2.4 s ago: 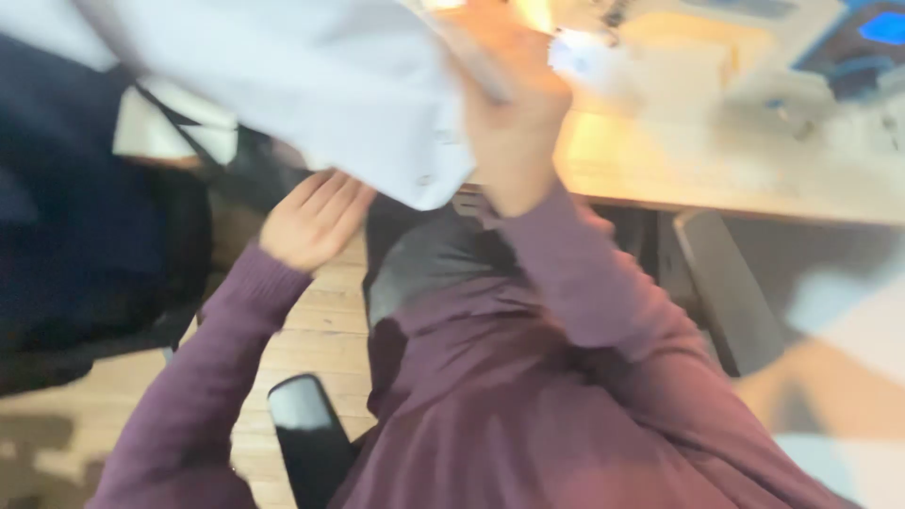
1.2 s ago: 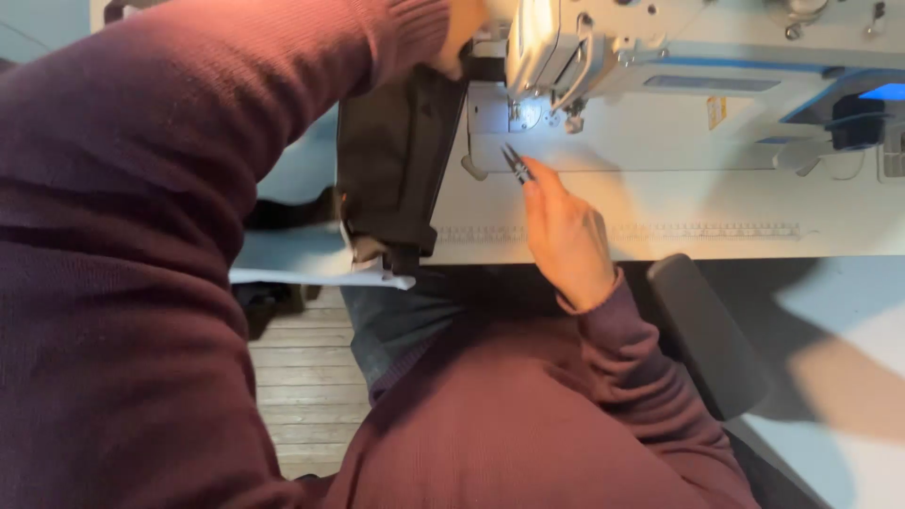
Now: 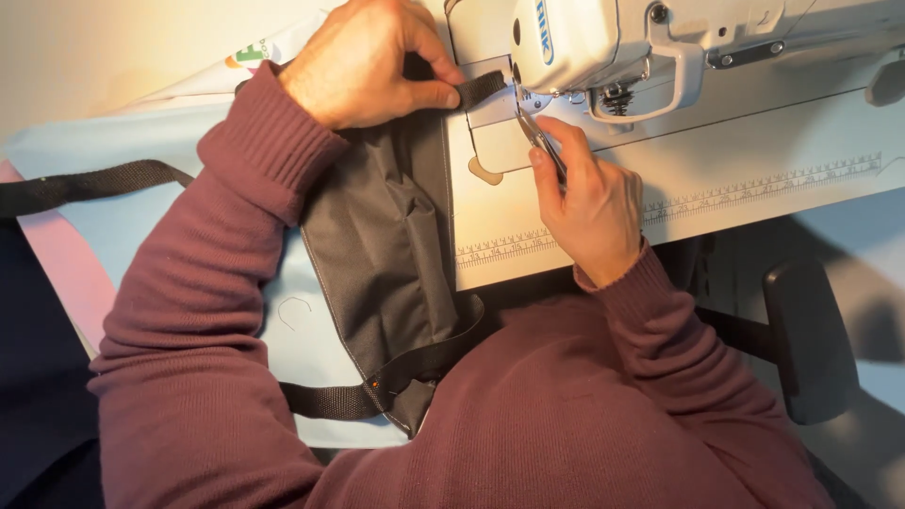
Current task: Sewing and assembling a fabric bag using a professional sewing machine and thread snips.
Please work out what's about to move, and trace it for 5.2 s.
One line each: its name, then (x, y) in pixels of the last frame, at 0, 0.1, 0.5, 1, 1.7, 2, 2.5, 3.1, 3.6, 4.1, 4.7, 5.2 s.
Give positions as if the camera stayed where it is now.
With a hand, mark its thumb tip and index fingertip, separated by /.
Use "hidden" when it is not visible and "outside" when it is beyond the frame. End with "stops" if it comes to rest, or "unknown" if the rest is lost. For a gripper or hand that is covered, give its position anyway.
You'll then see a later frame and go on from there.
light blue, white and black fabric bag with straps: (304, 247) (309, 243) (316, 243) (321, 240) (323, 231) (326, 230) (323, 231) (324, 228) (312, 228) (324, 237) (326, 210) (324, 217)
black thread snips: (542, 141) (540, 143) (520, 136) (522, 134) (518, 150) (501, 152) (494, 140) (500, 142) (680, 165) (636, 171) stops
left hand: (447, 105)/(447, 80) (450, 96)/(447, 75) (449, 91)/(447, 64) (441, 101)/(443, 98) (445, 103)/(452, 99) (455, 101)/(460, 97) (452, 102)/(457, 100) (452, 104)/(457, 102) (451, 99)/(457, 70) (419, 153)/(406, 139) (409, 149)/(410, 133) (418, 155)/(409, 141)
right hand: (538, 151)/(545, 125) (534, 150)/(541, 123) (522, 141)/(529, 127) (528, 142)/(529, 128) (530, 139)/(497, 172) (506, 136)/(481, 168) (496, 125)/(478, 157) (503, 128)/(491, 162) (662, 171)/(687, 162) (455, 185)/(472, 133) (453, 156)/(461, 147) (449, 159)/(464, 136)

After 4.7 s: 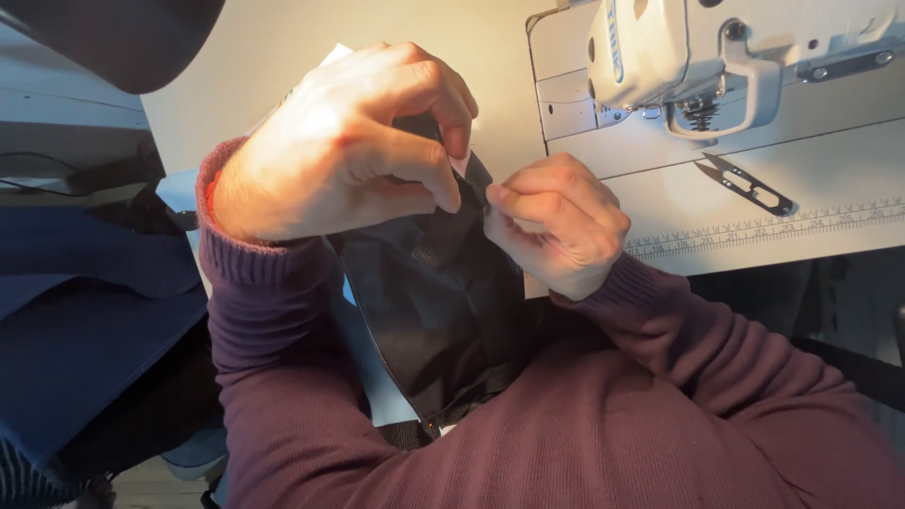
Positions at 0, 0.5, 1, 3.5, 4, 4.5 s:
light blue, white and black fabric bag with straps: (361, 276) (359, 283) (355, 284) (361, 287) (361, 280) (340, 284)
left hand: (440, 209)/(436, 202) (449, 215)/(436, 209) (488, 195)/(488, 158) unknown
right hand: (496, 192)/(501, 191) (490, 198)/(503, 181) (510, 188)/(522, 171) (527, 168)/(500, 123) (525, 169)/(497, 120) (514, 175)/(489, 141)

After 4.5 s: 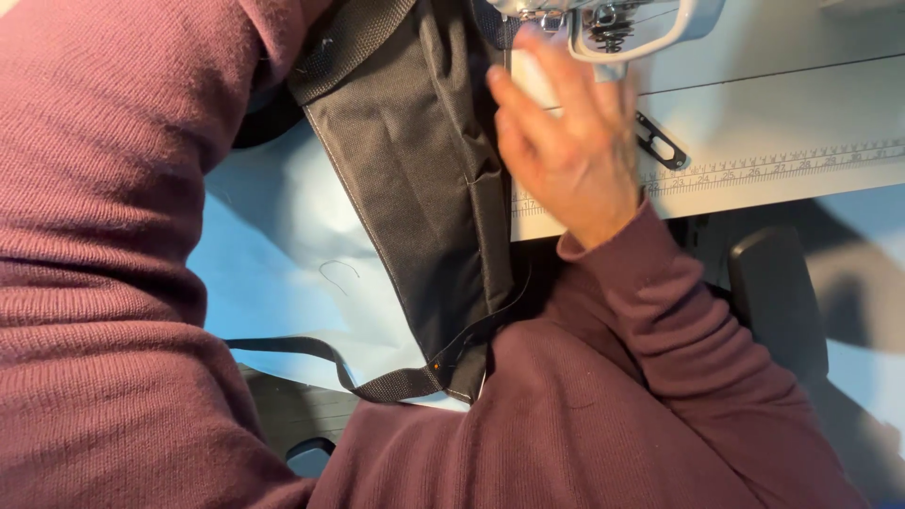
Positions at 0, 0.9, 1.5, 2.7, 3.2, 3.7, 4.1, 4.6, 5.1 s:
light blue, white and black fabric bag with straps: (337, 177) (306, 199) (301, 200) (299, 218) (295, 214) (305, 210) (301, 198) stops
left hand: (569, 122)/(566, 62) (476, 125)/(494, 42) (465, 132)/(485, 55) (459, 139)/(486, 63) (465, 139)/(485, 52) (465, 129)/(493, 38) (463, 123)/(495, 32) (465, 119)/(499, 25) (470, 119)/(500, 27)
right hand: (513, 112)/(500, 66) (502, 141)/(501, 96) (497, 147)/(514, 73) (543, 166)/(576, 89) (841, 141)/(900, 106) (832, 180)/outside (828, 181)/outside (830, 189)/outside (837, 177)/(867, 143)

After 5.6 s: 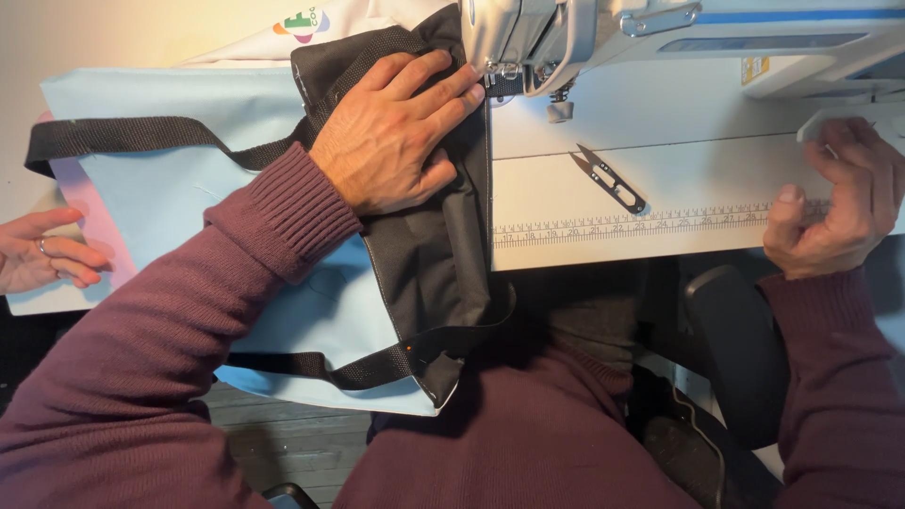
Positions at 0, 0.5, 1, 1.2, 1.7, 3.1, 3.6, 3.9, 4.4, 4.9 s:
light blue, white and black fabric bag with straps: (300, 212) (303, 210) (302, 209) (303, 213) (302, 209) (298, 208) (298, 217) (294, 218) (292, 208) (283, 194)
black thread snips: (611, 181) (611, 181) (611, 181) (611, 181) (611, 181) (611, 181) (611, 181) (611, 181) (642, 99) (423, 18)
left hand: (448, 155)/(471, 81) (448, 148)/(472, 75) (449, 151)/(471, 80) (451, 159)/(473, 87) (447, 150)/(468, 82) (443, 160)/(469, 95) (443, 169)/(467, 103) (434, 167)/(464, 106) (421, 171)/(450, 112) (407, 175)/(435, 116)
right hand: (784, 190)/(815, 148) (780, 200)/(843, 146) (799, 185)/(814, 161) (795, 180)/(814, 153) (785, 190)/(845, 133) (783, 177)/(829, 150) unknown

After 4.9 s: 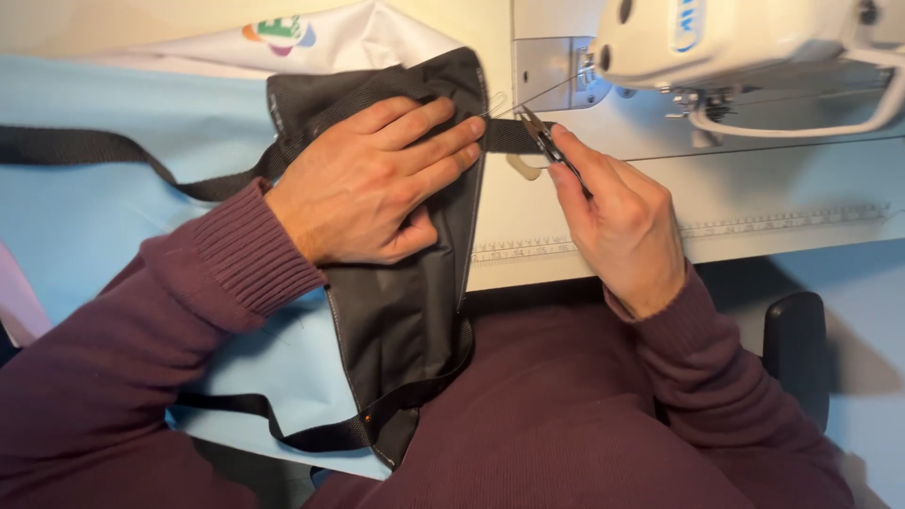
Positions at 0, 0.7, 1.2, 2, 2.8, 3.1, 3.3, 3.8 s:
light blue, white and black fabric bag with straps: (276, 233) (279, 226) (278, 226) (304, 223) (308, 216) (305, 223) stops
black thread snips: (549, 144) (492, 111) (642, 210) (616, 129) (563, 115) (523, 113) (506, 115) (499, 115)
left hand: (427, 209)/(466, 142) (427, 218)/(470, 143) (443, 177)/(473, 136) (513, 60)/(498, 53) (514, 66)/(506, 60) (519, 77)/(523, 71) stops
right hand: (557, 171)/(561, 128) (523, 160)/(530, 120) (624, 184)/(630, 169) (554, 135)/(573, 119) (550, 132)/(564, 138) (537, 127)/(555, 141) (537, 126)/(555, 140) (539, 127)/(553, 134)

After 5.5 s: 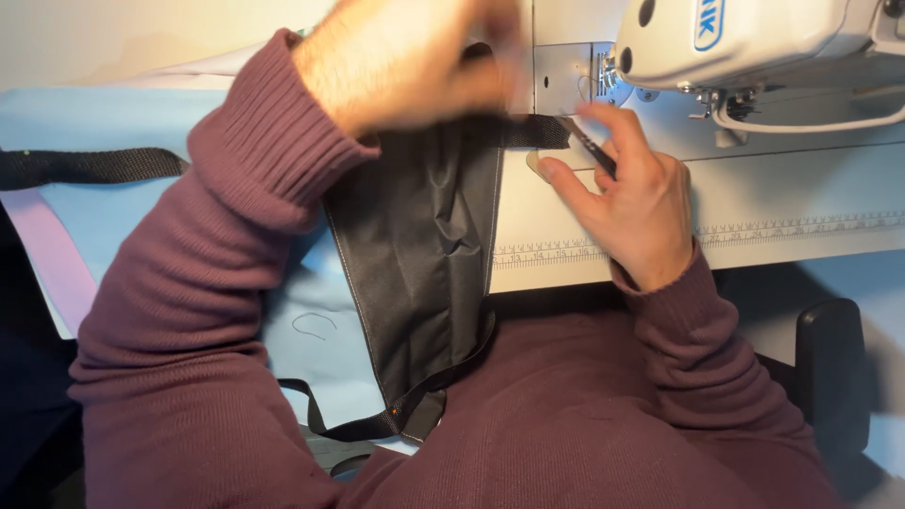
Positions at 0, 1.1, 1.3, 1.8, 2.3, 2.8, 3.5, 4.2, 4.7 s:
light blue, white and black fabric bag with straps: (314, 243) (348, 271) (320, 261) (315, 248) (309, 243) (297, 234) (308, 237) (315, 244) (308, 265)
black thread snips: (594, 150) (581, 178) (562, 208) (590, 249) (503, 278) (504, 272) (490, 271) (745, 191) (706, 238)
left hand: (494, 68)/(477, 35) (504, 154)/(511, 134) (430, 201)/(439, 199) (425, 240)/(415, 256) (427, 240)/(420, 257) (426, 249)/(420, 273) (426, 243)/(432, 263) (454, 201)/(450, 160) (281, 235)/(240, 184)
right hand: (553, 152)/(586, 126) (587, 191)/(563, 191) (591, 204)/(540, 210) (625, 241)/(548, 255) (527, 267)/(486, 309) (525, 247)/(488, 295) (531, 271)/(502, 305) (705, 200)/(727, 170) (484, 188)/(480, 186)

